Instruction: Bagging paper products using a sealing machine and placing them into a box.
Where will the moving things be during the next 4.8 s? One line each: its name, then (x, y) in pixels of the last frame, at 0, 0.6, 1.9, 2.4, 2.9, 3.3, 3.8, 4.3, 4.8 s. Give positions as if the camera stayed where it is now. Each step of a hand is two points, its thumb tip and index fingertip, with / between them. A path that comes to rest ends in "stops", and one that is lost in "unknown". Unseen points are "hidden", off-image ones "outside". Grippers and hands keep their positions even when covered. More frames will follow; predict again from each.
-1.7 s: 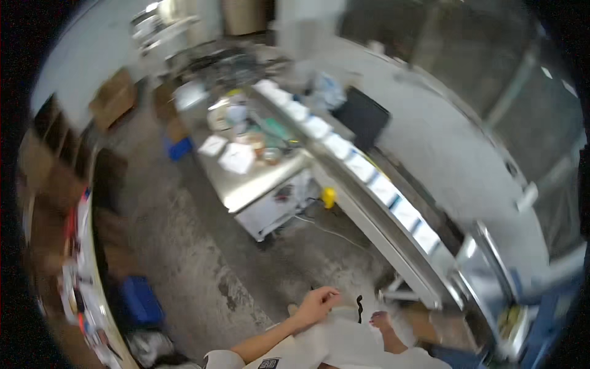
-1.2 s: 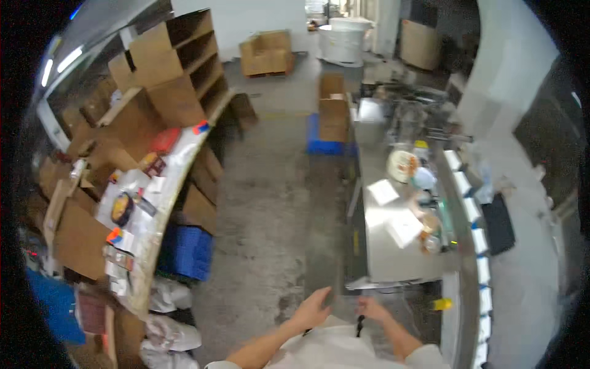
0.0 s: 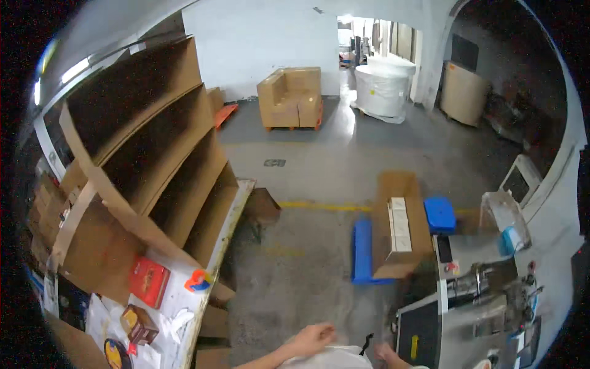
left hand: (335, 336)/(333, 334) (331, 184)/(328, 188) (388, 127)/(390, 130) (413, 134)/(415, 138) (440, 149)/(441, 153) (451, 162)/(452, 167) (456, 198)/(459, 203) (463, 228)/(472, 236) (464, 225)/(469, 231)
right hand: (374, 354)/(375, 352) (358, 226)/(359, 227) (390, 201)/(391, 204) (393, 186)/(391, 189) (404, 177)/(402, 180) (419, 197)/(414, 201) (438, 229)/(431, 235) stops

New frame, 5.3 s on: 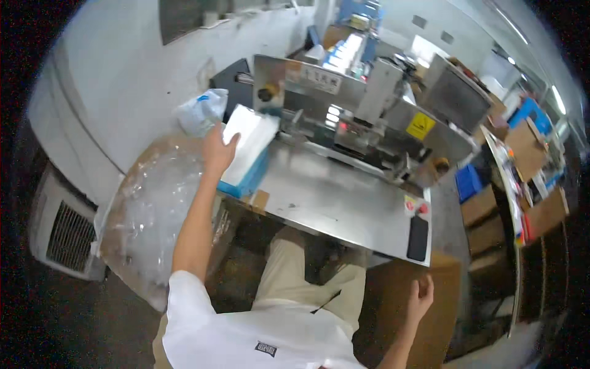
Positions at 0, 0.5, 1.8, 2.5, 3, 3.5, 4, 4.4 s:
clear plastic bag: (247, 146) (239, 151) (334, 247) (342, 176) (338, 172) (337, 165) (339, 173) hidden
left hand: (240, 136)/(227, 125) (227, 126)/(226, 126) (333, 238)/(333, 232) (341, 151)/(333, 151) (338, 217)/(331, 198) (333, 213)/(324, 196) (327, 205)/(314, 186) (324, 203)/(311, 186)
right hand: (415, 283)/(426, 274) (390, 260)/(397, 249) (353, 244)/(356, 240) (369, 162)/(368, 163) (347, 165)/(353, 152) (350, 158)/(357, 150) (354, 153)/(359, 146) (367, 183)/(373, 173)

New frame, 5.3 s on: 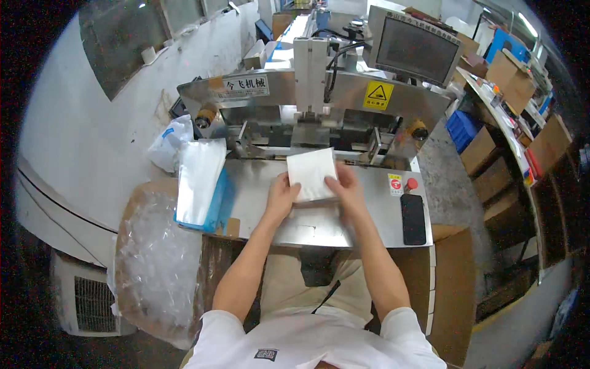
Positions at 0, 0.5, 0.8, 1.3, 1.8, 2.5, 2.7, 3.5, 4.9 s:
white pack of paper napkins: (312, 175) (330, 217) (353, 223) (475, 286) (436, 323) (408, 348) (407, 342) (418, 346) (426, 342)
clear plastic offcut strip: hidden hidden hidden hidden hidden (315, 181) (289, 192) hidden hidden
left hand: (302, 180)/(300, 175) (318, 202)/(319, 191) (298, 150)/(299, 153) (326, 158)/(316, 151) (315, 150)/(307, 149) (301, 196)/(299, 184) (283, 205)/(280, 196) (164, 196)/(146, 169) (184, 192)/(175, 179)
right hand: (331, 181)/(338, 166) (352, 226)/(357, 209) (370, 231)/(372, 219) (480, 301)/(483, 298) (443, 329)/(444, 333) (410, 338)/(409, 340) (409, 333)/(412, 331) (408, 350)/(414, 346) (423, 350)/(432, 351)

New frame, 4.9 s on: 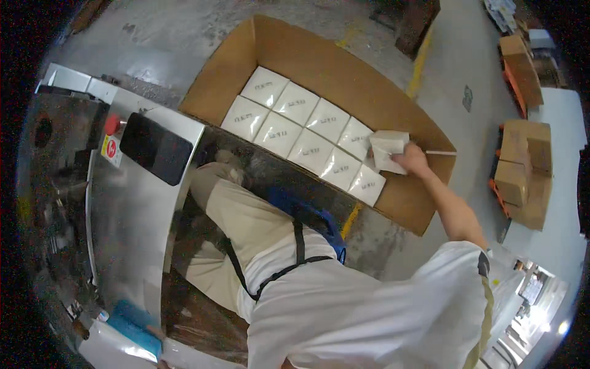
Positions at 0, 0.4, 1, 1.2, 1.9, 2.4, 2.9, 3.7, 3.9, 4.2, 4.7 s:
clear plastic bag: hidden hidden (128, 326) (126, 337) (157, 314) (158, 298) (129, 250) (102, 245) (102, 246) (98, 246) (100, 230)
left hand: (144, 341)/(136, 341) (133, 326)/(130, 323) (117, 337)/(119, 336) (114, 350)/(112, 347) (153, 313)/(160, 313) (157, 303)/(147, 293) (108, 258)/(112, 257) (150, 263)/(133, 261) (148, 264)/(132, 262) (150, 264)/(135, 262) (138, 279)/(125, 289)
right hand: (396, 161)/(407, 151) (399, 173)/(400, 169) (319, 120)/(319, 109) (269, 110)/(264, 92) (131, 300)/(127, 301) (157, 289)/(152, 289) (111, 223)/(113, 215) (96, 224)/(83, 210) (94, 224)/(82, 211) (87, 226)/(76, 214) (80, 221)/(71, 209)

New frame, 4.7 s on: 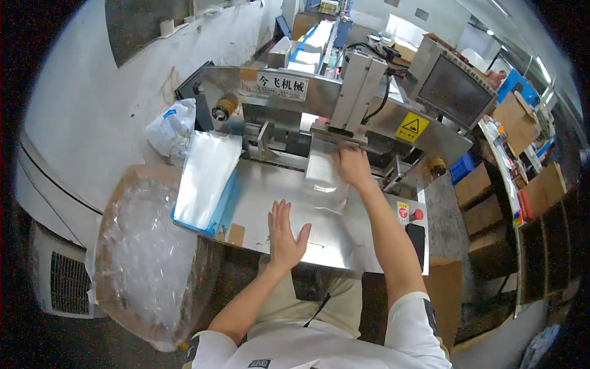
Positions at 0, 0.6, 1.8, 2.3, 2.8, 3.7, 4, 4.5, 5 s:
white pack of paper napkins: (324, 161) (324, 161) (381, 242) (457, 284) (430, 283) (418, 286) (416, 286) (422, 289) (415, 289)
left hand: (311, 228)/(291, 206) (308, 218)/(290, 198) (343, 221)/(336, 209) (305, 157)/(307, 159) (340, 179)/(328, 171) (339, 177)/(332, 175) (339, 182)/(327, 184) (212, 185)/(211, 180) (191, 164)/(182, 154)
right hand: (338, 156)/(344, 144) (356, 207)/(358, 199) (375, 251)/(370, 241) (460, 297)/(456, 294) (431, 293)/(425, 293) (407, 293)/(399, 299) (414, 293)/(417, 296) (414, 300)/(418, 298) (439, 278)/(438, 275)

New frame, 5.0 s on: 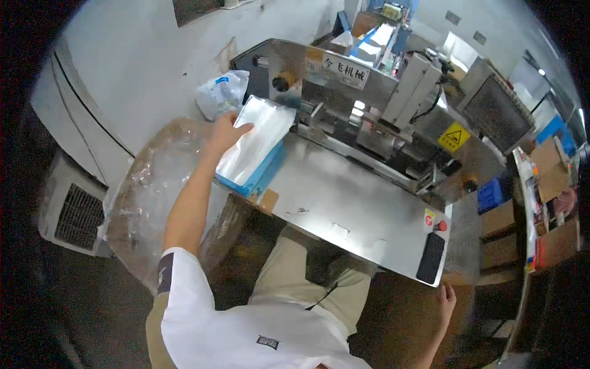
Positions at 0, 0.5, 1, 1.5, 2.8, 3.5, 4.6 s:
white pack of paper napkins: (422, 296) (416, 293) (410, 290) (437, 283) hidden hidden hidden
clear plastic bag: (256, 138) (271, 126) (346, 221) (366, 258) (351, 252) (359, 171) (358, 159)
left hand: (245, 125)/(237, 115) (247, 134)/(253, 128) (328, 211)/(327, 211) (360, 244)/(362, 246) (343, 254)/(341, 251) (359, 141)/(351, 142) (353, 214)/(345, 191)
right hand: (449, 286)/(448, 284) (422, 285)/(426, 278) (409, 293)/(403, 306) (445, 287)/(445, 284) (362, 260)/(368, 256) (387, 161)/(386, 163) (377, 154)/(385, 144)

